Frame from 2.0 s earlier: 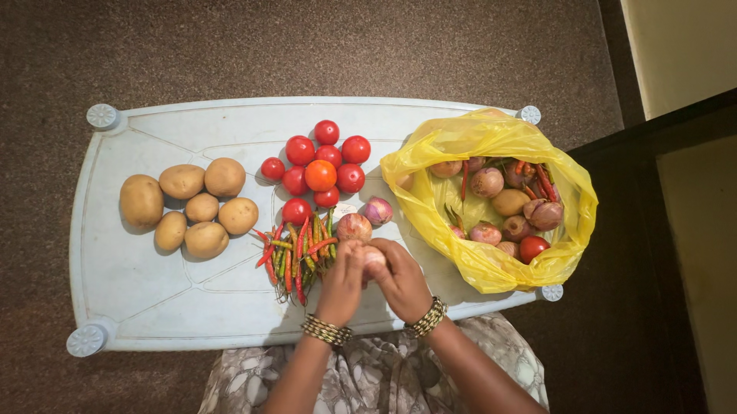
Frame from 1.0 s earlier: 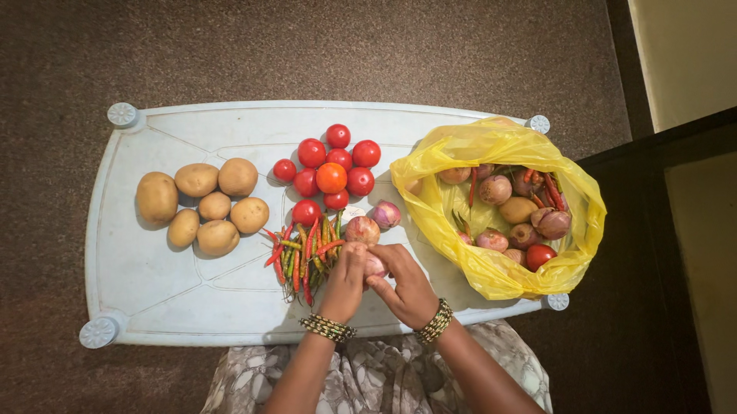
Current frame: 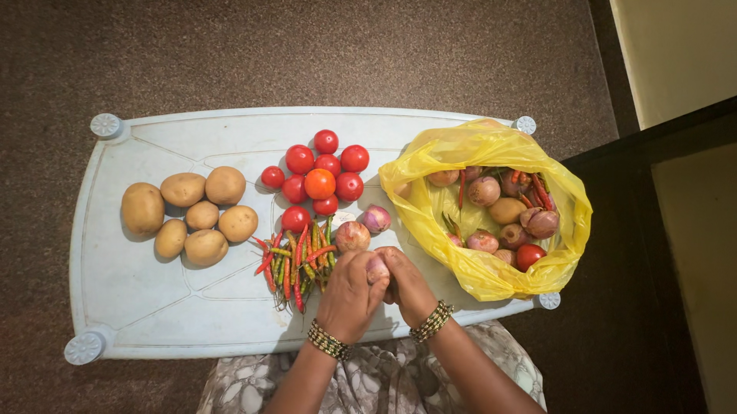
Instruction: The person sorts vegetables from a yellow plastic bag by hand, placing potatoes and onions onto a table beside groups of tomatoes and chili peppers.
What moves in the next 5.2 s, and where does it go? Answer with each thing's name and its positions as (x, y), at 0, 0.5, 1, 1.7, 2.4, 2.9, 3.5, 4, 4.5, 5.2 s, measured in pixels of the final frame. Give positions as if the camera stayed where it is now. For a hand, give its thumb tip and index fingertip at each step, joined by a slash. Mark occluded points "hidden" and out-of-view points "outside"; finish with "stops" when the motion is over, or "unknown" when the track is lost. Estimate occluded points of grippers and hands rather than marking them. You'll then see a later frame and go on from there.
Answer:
left hand: (386, 278)/(370, 252) (351, 257)/(361, 254) (387, 273)/(372, 249) (381, 278)/(370, 254) (367, 262)/(362, 250) (357, 256)/(360, 254) (374, 267)/(369, 249) (360, 257)/(361, 251) (349, 251)/(356, 249) (382, 269)/(364, 245)
right hand: (391, 253)/(375, 258) (359, 282)/(366, 249) (391, 254)/(376, 261) (387, 255)/(371, 259) (383, 256)/(366, 251) (374, 267)/(367, 251) (382, 257)/(370, 253) (375, 267)/(368, 251) (365, 279)/(365, 252) (383, 257)/(370, 257)

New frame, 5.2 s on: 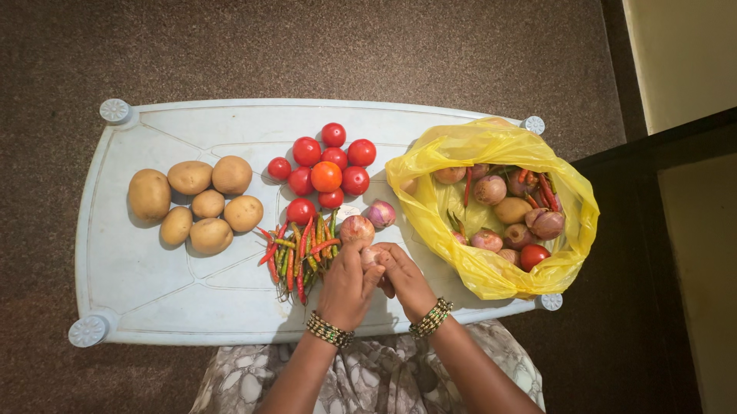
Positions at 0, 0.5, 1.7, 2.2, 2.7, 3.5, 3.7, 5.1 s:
small pink onion: (371, 259) (371, 262) (377, 259) (379, 270) (385, 248) stops
light brown potato: (410, 186) (410, 186) (410, 186) hidden hidden hidden hidden (382, 274)
left hand: (383, 266)/(365, 242) (351, 251)/(359, 245) (381, 263)/(373, 243) (358, 251)/(352, 241) (358, 253)/(349, 241) (385, 278)/(377, 266) (386, 285)/(376, 270) (380, 269)/(380, 249)
right hand: (385, 254)/(372, 254) (364, 276)/(367, 243) (391, 248)/(375, 249) (377, 283)/(373, 255) (396, 253)/(390, 243) (408, 184)/(411, 182) (398, 175)/(416, 152) (405, 251)/(387, 258)

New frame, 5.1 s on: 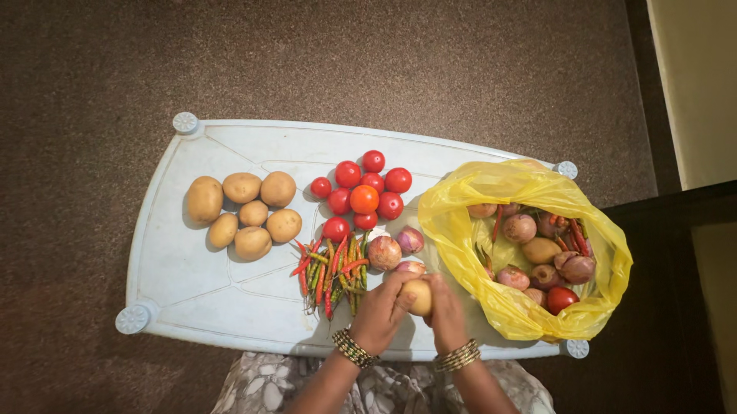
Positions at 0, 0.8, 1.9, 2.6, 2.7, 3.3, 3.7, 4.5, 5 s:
light brown potato: (416, 297) (404, 295) (402, 290) (411, 286) stops
left hand: (413, 292)/(413, 272) (392, 277)/(403, 280) (390, 274)/(403, 280) (411, 293)/(403, 273) (404, 284)/(401, 272) (404, 284)/(405, 272) (410, 286)/(404, 271) (415, 292)/(409, 272) (407, 287)/(402, 270)
right hand: (436, 278)/(416, 282) (392, 304)/(406, 276) (398, 301)/(407, 270) (422, 281)/(411, 273) (416, 285)/(412, 269) (436, 277)/(410, 276) (423, 282)/(409, 279) (422, 281)/(408, 274) (419, 285)/(410, 270)

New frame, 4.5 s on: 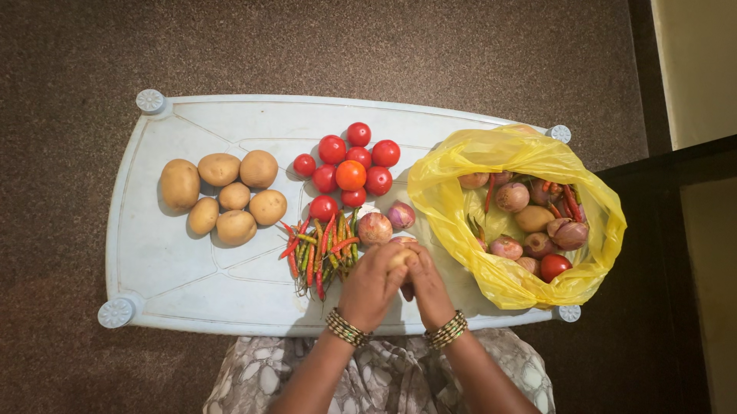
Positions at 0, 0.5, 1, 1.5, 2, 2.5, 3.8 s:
left hand: (405, 268)/(399, 248) (397, 263)/(392, 246) (389, 255)/(390, 244) (405, 268)/(398, 243) (397, 262)/(392, 243) (395, 259)/(390, 243) (380, 250)/(383, 246)
right hand: (413, 256)/(399, 250) (410, 260)/(401, 245) (399, 268)/(404, 240) (415, 257)/(403, 249) (422, 255)/(401, 245) (408, 259)/(400, 242) (388, 278)/(397, 243)

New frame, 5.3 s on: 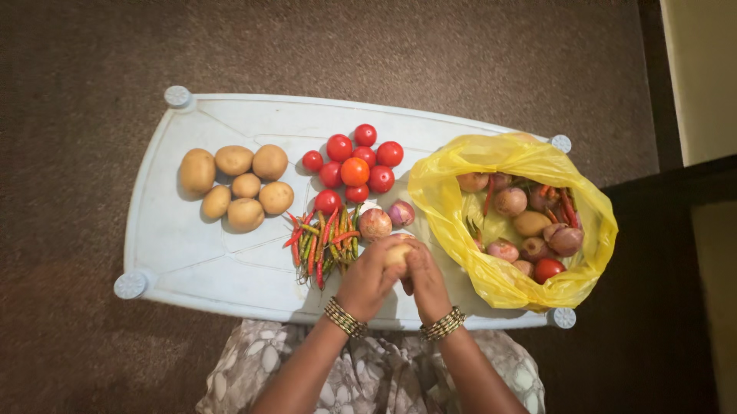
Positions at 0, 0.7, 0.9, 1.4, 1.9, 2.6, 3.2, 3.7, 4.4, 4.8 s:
light brown potato: (397, 255) (345, 225) (260, 192) (221, 187) (236, 190) stops
large pale purple onion: (510, 201) (510, 201) (510, 201) (510, 201) (461, 223) (393, 253) (392, 263) (375, 253) stops
left hand: (401, 264)/(397, 242) (360, 226)/(327, 209) (291, 200)/(268, 172) (249, 193)/(212, 162) (395, 280)/(380, 252) (374, 246)/(386, 246) (395, 274)/(394, 242) (362, 242)/(374, 237) (381, 250)/(373, 233) (367, 240)/(375, 235)
right hand: (413, 250)/(402, 238) (403, 272)/(406, 256) (422, 261)/(427, 248) (525, 237)/(530, 223) (499, 207)/(505, 182) (392, 265)/(394, 234) (407, 237)/(387, 252) (369, 259)/(380, 231) (393, 241)/(383, 243) (370, 256)/(384, 228)

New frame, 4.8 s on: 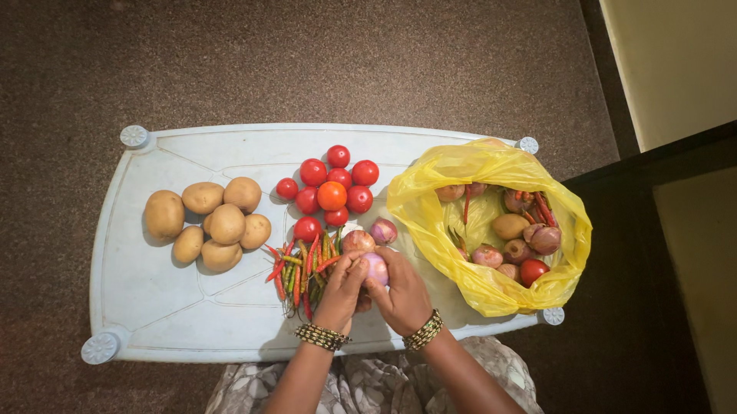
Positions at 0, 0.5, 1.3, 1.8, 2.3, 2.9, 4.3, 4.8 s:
left hand: (362, 262)/(369, 256) (390, 283)/(373, 252) (367, 266)/(369, 253) (377, 270)/(368, 250) (361, 262)/(364, 254) (378, 271)/(367, 249) (357, 260)/(368, 256) (395, 289)/(382, 255)
right hand: (367, 280)/(378, 250) (393, 255)/(376, 264) (386, 265)/(380, 249) (385, 262)/(377, 254) (362, 287)/(373, 248) (389, 259)/(374, 257) (365, 285)/(373, 250) (402, 251)/(381, 270)

